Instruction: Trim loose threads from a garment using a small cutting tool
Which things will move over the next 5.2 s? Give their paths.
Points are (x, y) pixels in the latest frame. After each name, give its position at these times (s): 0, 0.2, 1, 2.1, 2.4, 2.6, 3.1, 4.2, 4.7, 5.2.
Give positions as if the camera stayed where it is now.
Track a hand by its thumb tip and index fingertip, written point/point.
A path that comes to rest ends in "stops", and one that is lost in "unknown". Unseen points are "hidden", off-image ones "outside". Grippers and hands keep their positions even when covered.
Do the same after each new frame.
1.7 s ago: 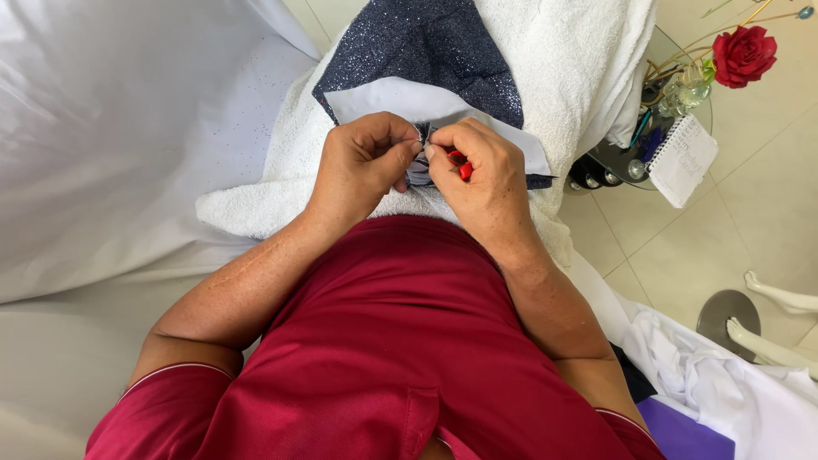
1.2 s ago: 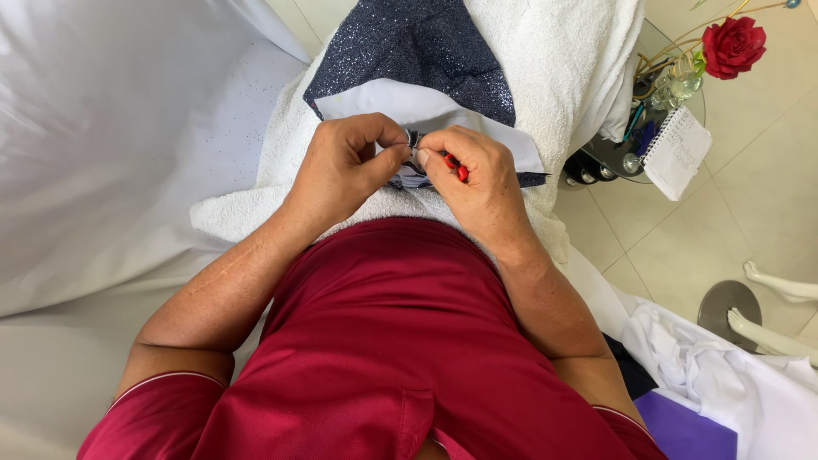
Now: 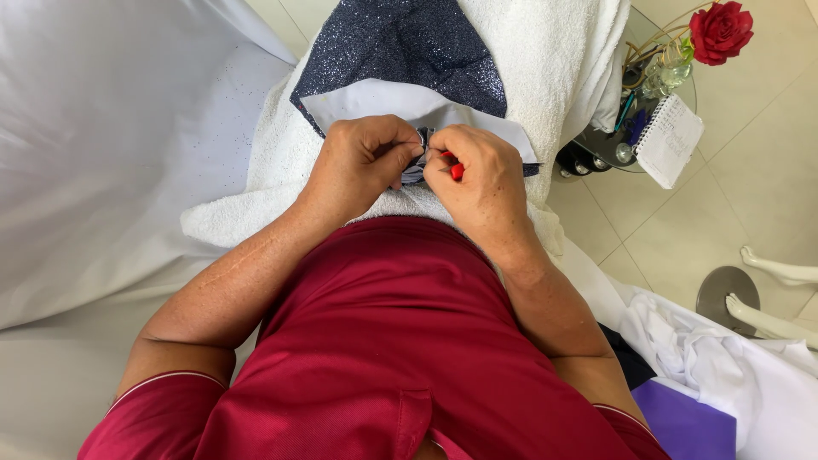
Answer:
navy glitter garment with pale lining: (409, 88) (407, 89) (407, 95) (394, 92) stops
red thread snips: (454, 166) (459, 158) (462, 165) (410, 165) (402, 151) (408, 166) (401, 174) (397, 164) stops
left hand: (411, 151)/(418, 152) (410, 146)/(415, 153) (415, 159)/(416, 161) (360, 150)/(362, 151) (362, 154)/(362, 154) (363, 151)/(361, 150) (373, 155)/(372, 159) (368, 150)/(366, 149) stops
right hand: (438, 146)/(435, 155) (435, 154)/(428, 164) (434, 162)/(427, 169) (383, 164)/(380, 143) (371, 143)/(359, 124) (377, 145)/(370, 143) (383, 143)/(384, 157) (390, 172)/(383, 157) stops

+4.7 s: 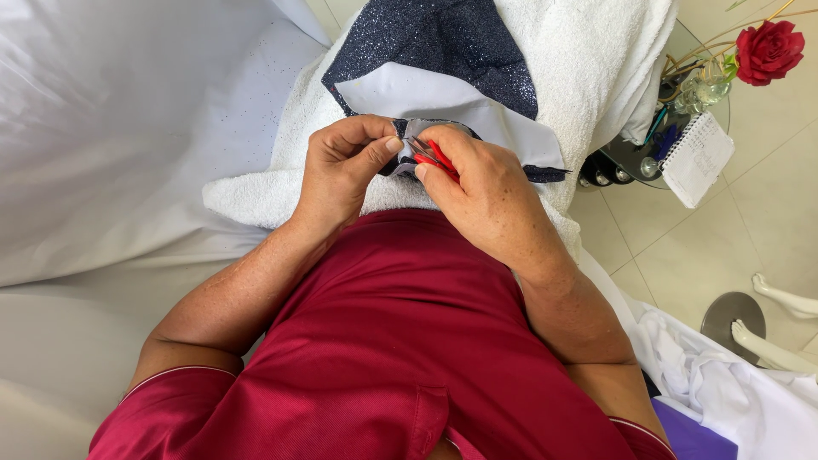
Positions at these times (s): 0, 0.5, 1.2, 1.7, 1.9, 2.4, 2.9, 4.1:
red thread snips: (432, 155) (430, 154) (431, 154) (430, 154) (429, 153) (428, 154) (427, 157) (442, 131)
left hand: (402, 140)/(400, 141) (401, 140)/(398, 142) (401, 139)/(399, 140) (403, 138)/(400, 139) (402, 139)/(400, 140) (409, 143)/(404, 149) (401, 143)/(396, 151) (412, 153)/(407, 159)
right hand: (427, 163)/(419, 145) (425, 161)/(416, 145) (423, 163)/(417, 145) (423, 162)/(417, 144) (424, 160)/(416, 141) (422, 161)/(415, 142) (420, 167)/(413, 148) (421, 134)/(424, 122)

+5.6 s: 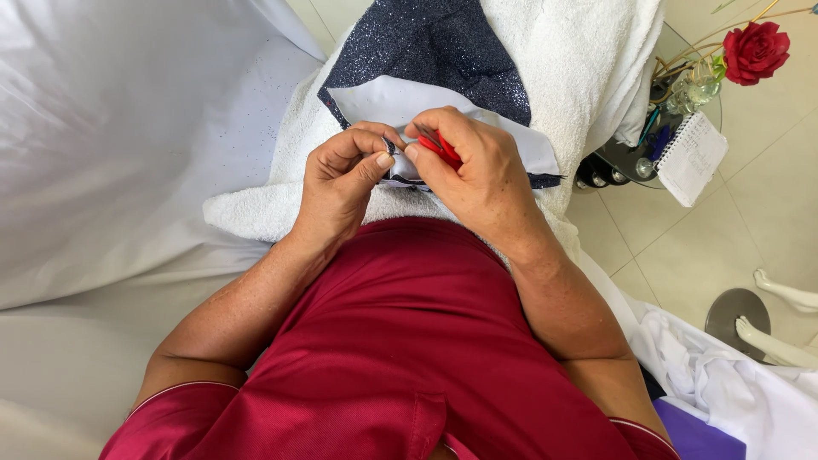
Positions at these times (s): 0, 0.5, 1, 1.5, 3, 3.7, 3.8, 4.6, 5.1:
red thread snips: (437, 144) (437, 138) (430, 135) (436, 126) (420, 158) (426, 150) (415, 159) (421, 156) (430, 156)
left hand: (396, 158)/(392, 162) (383, 148)/(380, 151) (390, 157)/(385, 149) (387, 183)/(388, 182) (394, 153)/(387, 149) (392, 152)/(388, 154) stops
right hand: (413, 141)/(410, 131) (411, 144)/(402, 125) (410, 142)/(398, 126) (419, 120)/(412, 116) (396, 142)/(392, 142) (403, 138)/(397, 142) (389, 148)/(386, 137) (399, 147)/(397, 150) (406, 153)/(402, 137)

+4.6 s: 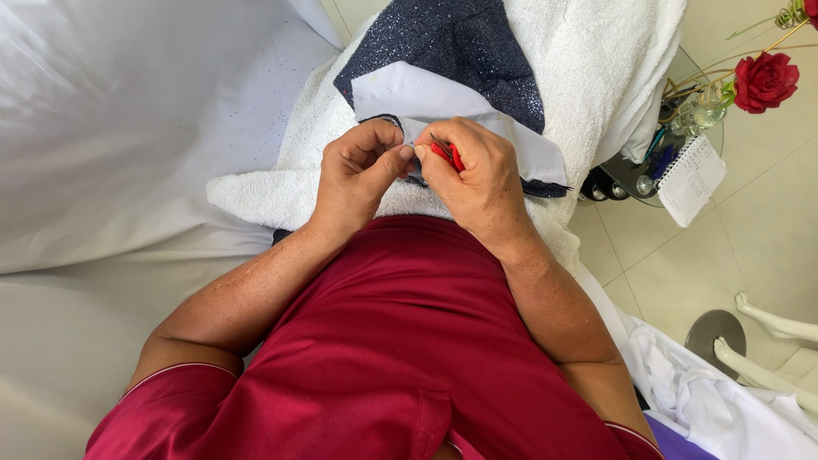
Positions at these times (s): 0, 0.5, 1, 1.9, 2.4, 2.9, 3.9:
red thread snips: (445, 153) (456, 154) (443, 152) (456, 153) (455, 137) (459, 135) (439, 147)
left hand: (413, 149)/(412, 150) (416, 153)/(412, 151) (405, 137)/(406, 143) (414, 151)/(414, 155) (420, 157)/(415, 158) (418, 152)/(414, 145) (411, 138)/(405, 127)
right hand: (423, 142)/(421, 145) (432, 149)/(430, 132) (420, 149)/(422, 132) (427, 138)/(420, 129) (423, 142)/(421, 142) (436, 121)/(434, 111) (426, 154)/(426, 140)

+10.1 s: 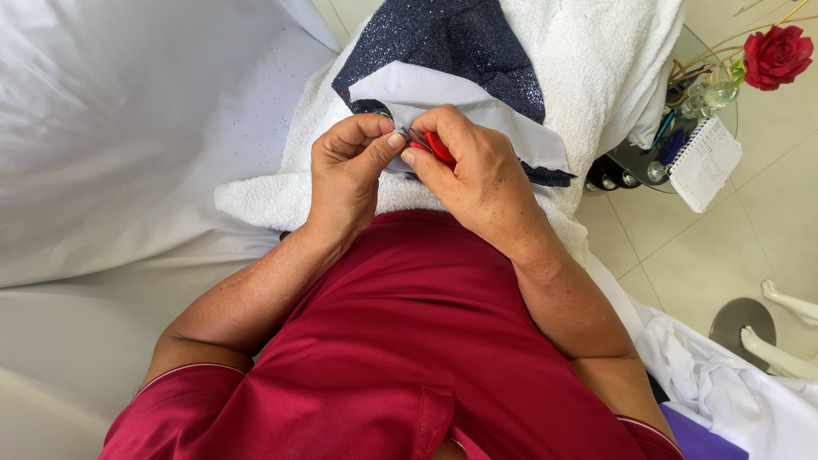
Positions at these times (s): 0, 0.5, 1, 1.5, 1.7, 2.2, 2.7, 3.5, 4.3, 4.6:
red thread snips: (431, 146) (430, 146) (430, 147) (430, 148) (431, 147) (456, 149) (445, 142) (452, 152) (432, 148) (431, 147)
right hand: (414, 151)/(415, 138) (411, 151)/(414, 139) (412, 152)/(414, 140) (411, 150)/(415, 138) (410, 149)/(415, 138) (428, 135)/(432, 136) (424, 133)/(420, 136) (438, 150)/(445, 126) (419, 151)/(419, 138) (418, 152)/(418, 139)

